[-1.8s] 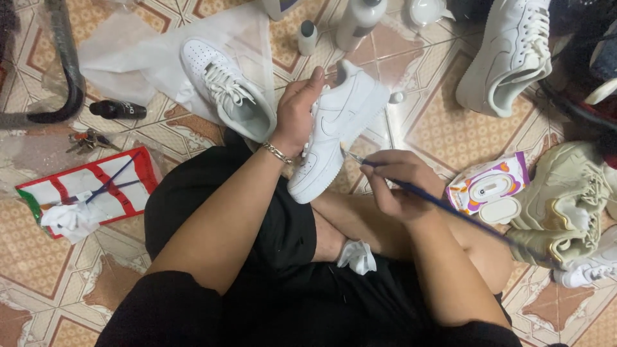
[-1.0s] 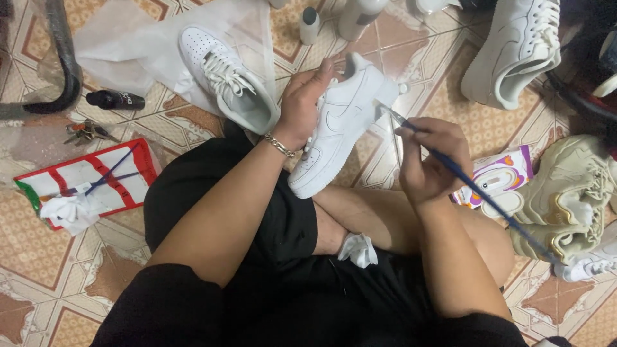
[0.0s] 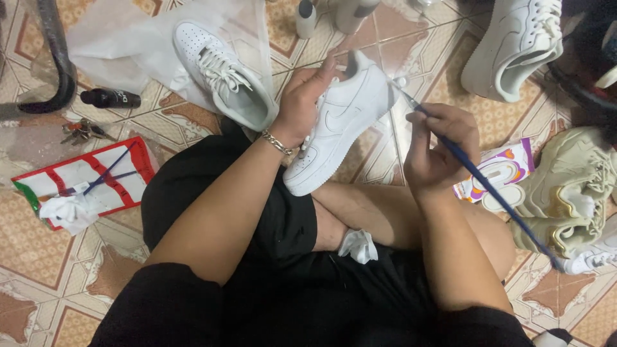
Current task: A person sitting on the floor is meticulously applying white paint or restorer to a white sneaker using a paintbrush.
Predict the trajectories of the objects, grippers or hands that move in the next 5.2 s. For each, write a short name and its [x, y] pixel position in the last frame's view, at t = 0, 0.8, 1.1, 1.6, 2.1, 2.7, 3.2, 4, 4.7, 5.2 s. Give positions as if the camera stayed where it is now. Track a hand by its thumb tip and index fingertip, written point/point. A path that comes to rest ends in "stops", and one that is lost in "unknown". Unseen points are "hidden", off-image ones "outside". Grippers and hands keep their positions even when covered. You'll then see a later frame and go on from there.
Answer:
white low-top sneaker: [337, 123] [338, 123] [338, 125] [337, 122] [337, 121] [337, 120] [336, 118] [335, 118] [334, 110] [335, 108]
long blue paintbrush: [472, 171] [466, 197] [474, 164] [471, 172] [473, 169] [467, 186] [458, 199] [451, 185] [456, 199] [460, 178]
left hand: [326, 63]/[342, 84] [324, 65]/[343, 88] [329, 68]/[348, 91] [320, 63]/[340, 86] [317, 61]/[337, 83] [313, 60]/[332, 78] [315, 62]/[331, 78] [315, 61]/[332, 76] [304, 52]/[327, 75] [306, 53]/[322, 67]
right hand: [417, 116]/[435, 127] [378, 148]/[395, 156] [414, 116]/[428, 123] [412, 114]/[424, 128] [413, 118]/[429, 127] [397, 133]/[408, 140] [378, 148]/[388, 152] [388, 133]/[398, 141] [361, 189]/[373, 187] [363, 169]/[379, 166]

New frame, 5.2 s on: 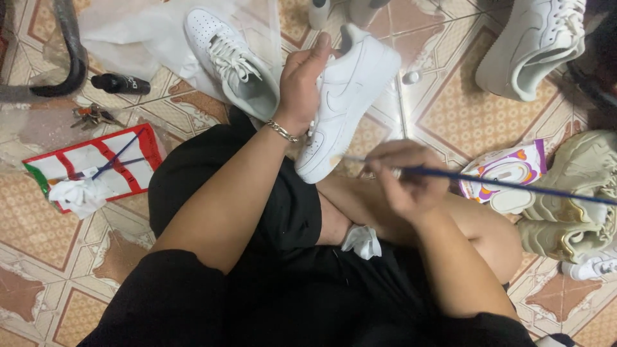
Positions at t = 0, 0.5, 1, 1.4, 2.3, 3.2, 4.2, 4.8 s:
white low-top sneaker: [346, 102] [353, 109] [379, 93] [384, 94] [370, 98] [372, 100] [381, 101] [381, 104]
long blue paintbrush: [472, 178] [471, 181] [527, 169] [519, 101] [496, 95] [541, 162] [546, 175] [534, 187]
left hand: [320, 44]/[335, 60] [360, 74]/[358, 76] [366, 94]/[353, 72] [370, 87]/[371, 60] [368, 75]/[361, 84] [372, 87]/[357, 94] [375, 98]/[361, 100] [376, 104]/[366, 100]
right hand: [372, 165]/[389, 162] [425, 114]/[432, 127] [463, 105]/[488, 117] [466, 72]/[474, 80] [447, 77]/[454, 80] [448, 119]/[473, 134] [461, 115]/[474, 133] [446, 119]/[460, 138]

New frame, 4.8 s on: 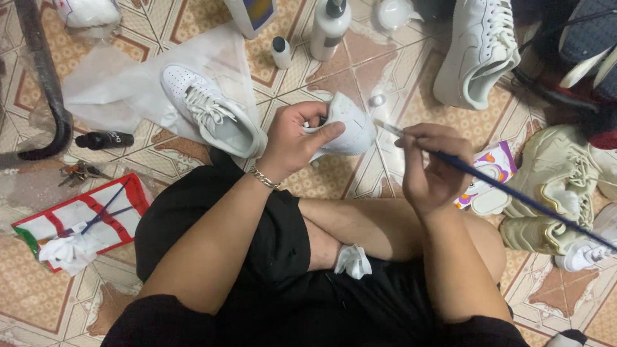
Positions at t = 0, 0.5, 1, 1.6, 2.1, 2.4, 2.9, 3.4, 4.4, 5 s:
long blue paintbrush: [492, 181] [489, 172] [492, 164] [481, 192] [492, 148] [491, 150] [485, 183] [468, 108] [447, 108] [492, 149]
left hand: [342, 127]/[334, 125] [341, 126]/[333, 125] [344, 128]/[333, 127] [342, 126]/[333, 127] [345, 132]/[334, 132] [344, 133]/[331, 136] [339, 132]/[327, 135] [338, 143]/[341, 135] [332, 127]/[336, 124] [338, 128]/[333, 122]
right hand: [404, 131]/[420, 146] [406, 134]/[420, 147] [415, 131]/[430, 142] [384, 157]/[406, 167] [423, 126]/[439, 135] [416, 134]/[434, 142] [396, 163]/[415, 168] [421, 96]/[430, 99] [401, 101]/[407, 99] [425, 133]/[456, 127]

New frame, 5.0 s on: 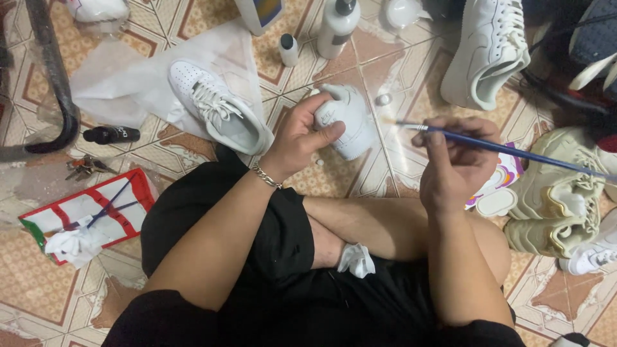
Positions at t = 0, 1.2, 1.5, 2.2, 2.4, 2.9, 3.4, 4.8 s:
white low-top sneaker: [347, 121] [346, 119] [346, 119] [348, 121] [349, 122] [349, 121] [346, 119] [352, 133]
long blue paintbrush: [501, 149] [484, 176] [472, 190] [477, 180] [484, 173] [483, 170] [486, 180] [490, 165]
left hand: [345, 125]/[340, 118] [343, 144]/[337, 127] [338, 145]/[335, 125] [326, 152]/[335, 125] [326, 154]/[334, 127] [327, 150]/[328, 122] [324, 146]/[327, 121] [324, 158]/[331, 136]
right hand: [433, 132]/[464, 126] [410, 139]/[428, 151] [389, 164]/[406, 172] [405, 167]/[433, 167] [414, 148]/[442, 150] [410, 152]/[432, 160] [417, 154]/[436, 163] [415, 140]/[432, 148]

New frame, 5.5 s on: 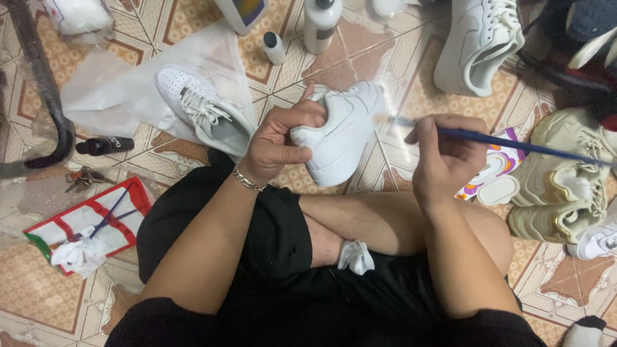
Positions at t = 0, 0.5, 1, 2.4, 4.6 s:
white low-top sneaker: [340, 130] [343, 131] [340, 133] [132, 307] hidden
long blue paintbrush: [494, 141] [498, 128] [512, 106] hidden outside
white low-top sneaker: [595, 240] [595, 240] [595, 240] hidden [579, 234]
left hand: [312, 157]/[319, 132] [311, 157]/[319, 133] [309, 156]/[320, 126] [167, 292]/[144, 298] [252, 203]/[255, 189]
right hand: [427, 118]/[440, 125] [423, 111]/[433, 117] [426, 93]/[441, 99] [507, 113]/[495, 107] [588, 225]/[609, 233]

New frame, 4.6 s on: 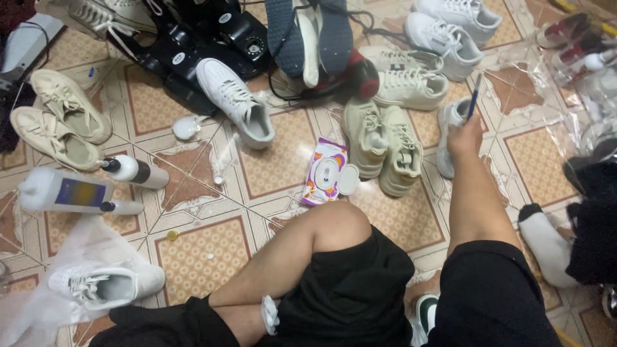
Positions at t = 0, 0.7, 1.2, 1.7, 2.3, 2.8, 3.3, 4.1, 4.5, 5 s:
long blue paintbrush: [473, 101] [396, 179] [377, 155] [481, 61] [417, 140] [311, 148] [293, 141] [270, 150] [267, 146] [265, 146]
white low-top sneaker: [450, 137] [338, 192] outside outside [176, 313] [183, 266] [213, 259] [157, 243] [162, 236] [170, 226]
left hand: [223, 338]/[215, 324] [240, 329]/[221, 302] outside outside [159, 314]/[162, 323] [158, 265]/[162, 279] [171, 271]/[177, 292] [144, 278]/[146, 268] [158, 269]/[153, 265] [158, 271]/[153, 266]
right hand: [451, 125]/[466, 119] [376, 214]/[371, 194] [362, 177]/[365, 164] [466, 65]/[470, 53] [406, 165]/[407, 154] [288, 138]/[281, 134] [275, 136]/[275, 139] [248, 156]/[259, 151] [245, 155]/[253, 151] [244, 158]/[248, 151]

